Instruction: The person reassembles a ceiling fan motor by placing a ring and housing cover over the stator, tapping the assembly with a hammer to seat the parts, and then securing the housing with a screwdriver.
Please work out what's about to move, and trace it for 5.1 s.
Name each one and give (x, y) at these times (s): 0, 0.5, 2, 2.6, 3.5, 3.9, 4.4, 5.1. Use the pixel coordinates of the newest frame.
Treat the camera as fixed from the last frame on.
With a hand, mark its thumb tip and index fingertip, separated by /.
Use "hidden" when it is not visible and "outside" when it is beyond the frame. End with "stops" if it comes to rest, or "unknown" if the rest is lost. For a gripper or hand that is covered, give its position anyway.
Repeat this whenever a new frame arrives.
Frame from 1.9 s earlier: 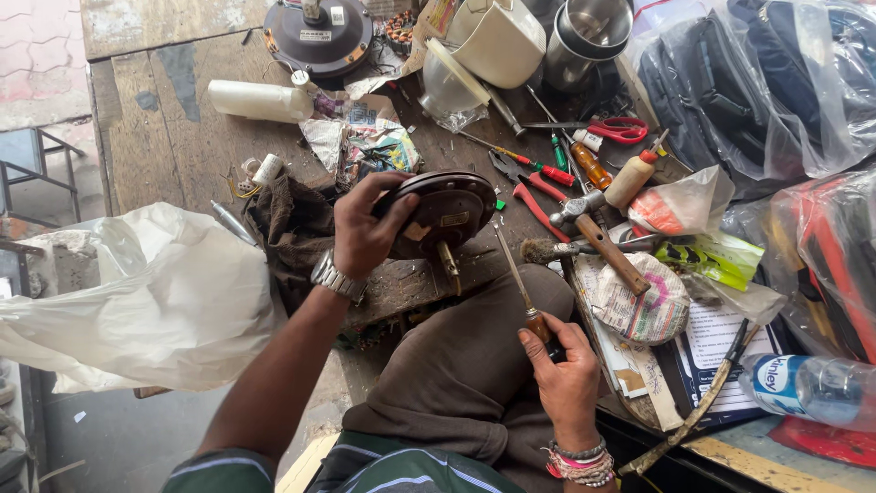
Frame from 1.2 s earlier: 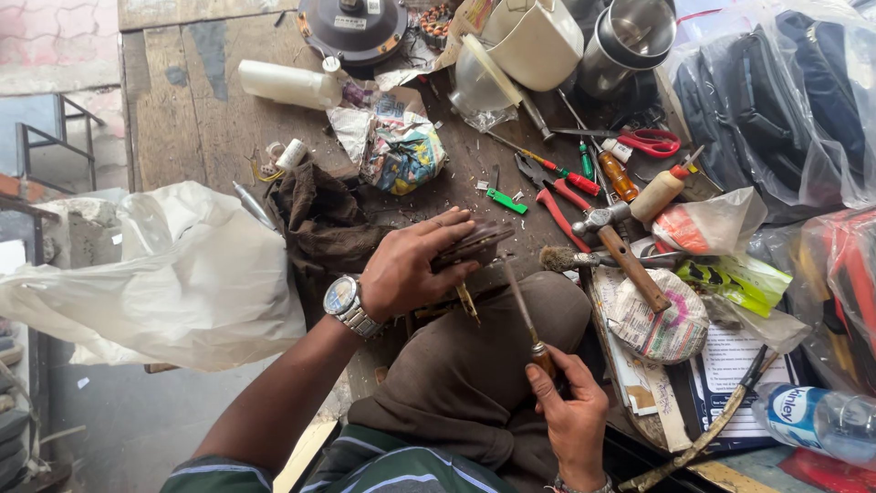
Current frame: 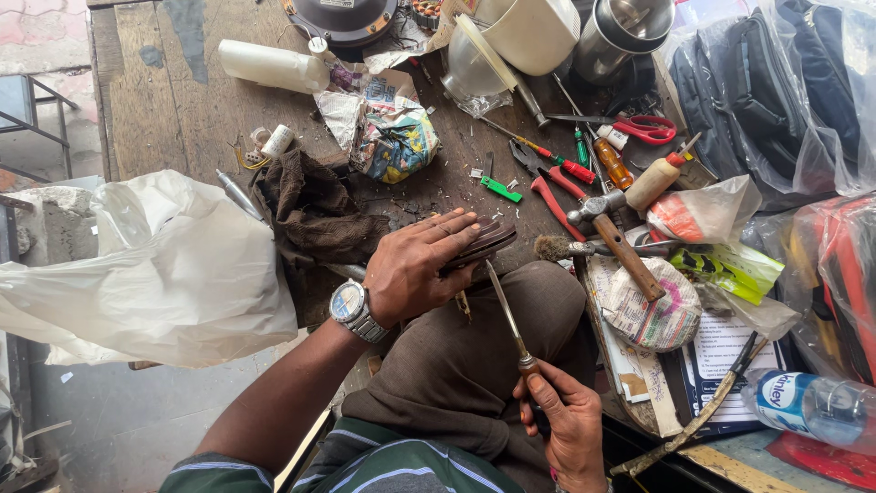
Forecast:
dark brown ceiling fan motor: (465, 249) (463, 245) (458, 245) (460, 244) (462, 246) (450, 230) stops
long screwdriver with amber and black handle: (527, 362) (526, 357) (523, 352) (526, 346) (539, 343) (541, 347) (543, 221) (519, 210)
left hand: (471, 271)/(478, 226) (469, 268)/(475, 224) (469, 259)/(467, 217) (469, 263)/(469, 218) (472, 269)/(459, 234) (453, 236)/(445, 207) (417, 232)/(423, 197) (441, 246)/(444, 200)
right hand: (537, 380)/(525, 362) (537, 371)/(521, 357) (555, 362)/(521, 345) (519, 360)/(532, 338) (516, 352)/(554, 336) (525, 353)/(543, 341) (509, 231)/(522, 214) (495, 227)/(501, 203)

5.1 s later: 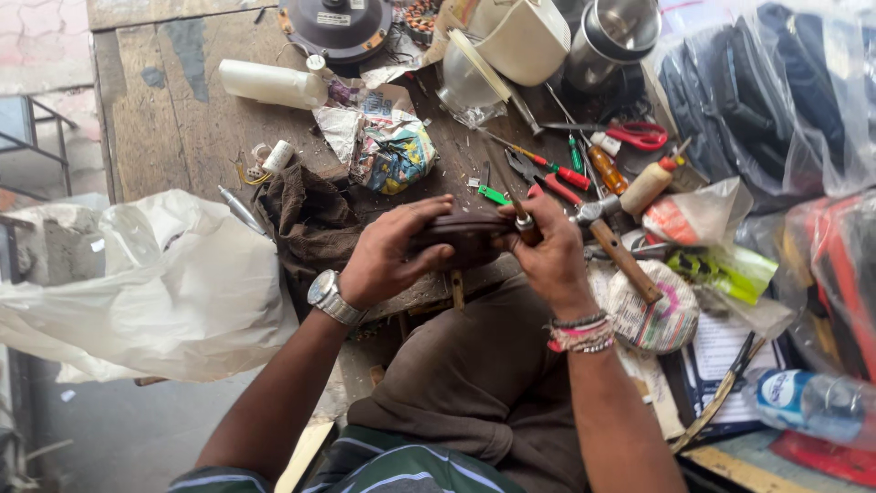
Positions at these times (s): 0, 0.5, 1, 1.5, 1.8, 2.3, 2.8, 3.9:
long screwdriver with amber and black handle: (523, 219) (513, 245) (589, 255) (522, 337) (515, 334) (514, 336) (517, 338) (530, 339)
left hand: (447, 257)/(449, 210) (447, 276)/(457, 231) (464, 239)/(460, 202) (468, 231)/(468, 199) (466, 232)/(468, 200) (466, 238)/(468, 202) stops
right hand: (499, 236)/(505, 212) (490, 254)/(495, 233) (572, 272)/(571, 240) (542, 356)/(525, 329) (543, 350)/(514, 327) (540, 352)/(521, 328) (525, 363)/(527, 323) (530, 361)/(550, 341)

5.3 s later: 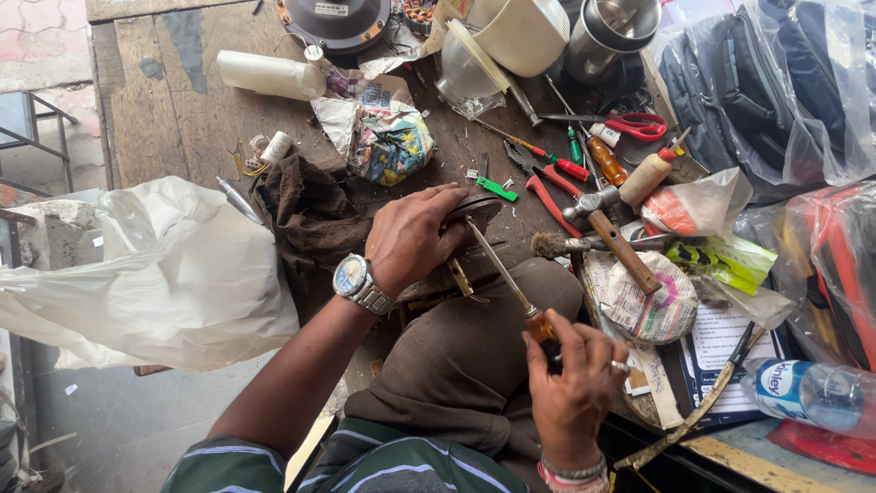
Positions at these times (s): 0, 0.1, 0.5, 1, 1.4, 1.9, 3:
dark brown ceiling fan motor: (456, 220) (455, 221) (455, 223) (448, 221) (438, 221) (473, 234) (478, 233)
long screwdriver with amber and black handle: (532, 314) (539, 310) (580, 259) (558, 126) stops
left hand: (463, 230)/(465, 192) (463, 235)/(460, 191) (454, 224)/(452, 192) (443, 222)/(450, 179) (419, 201)/(406, 179) (428, 202)/(432, 189) (428, 229)/(436, 185)
right hand: (526, 342)/(554, 318) (532, 335)/(561, 313) (575, 286)/(600, 271) (540, 176)/(544, 162) (475, 217)/(474, 194) (522, 194)/(516, 192) (528, 188)/(522, 186)

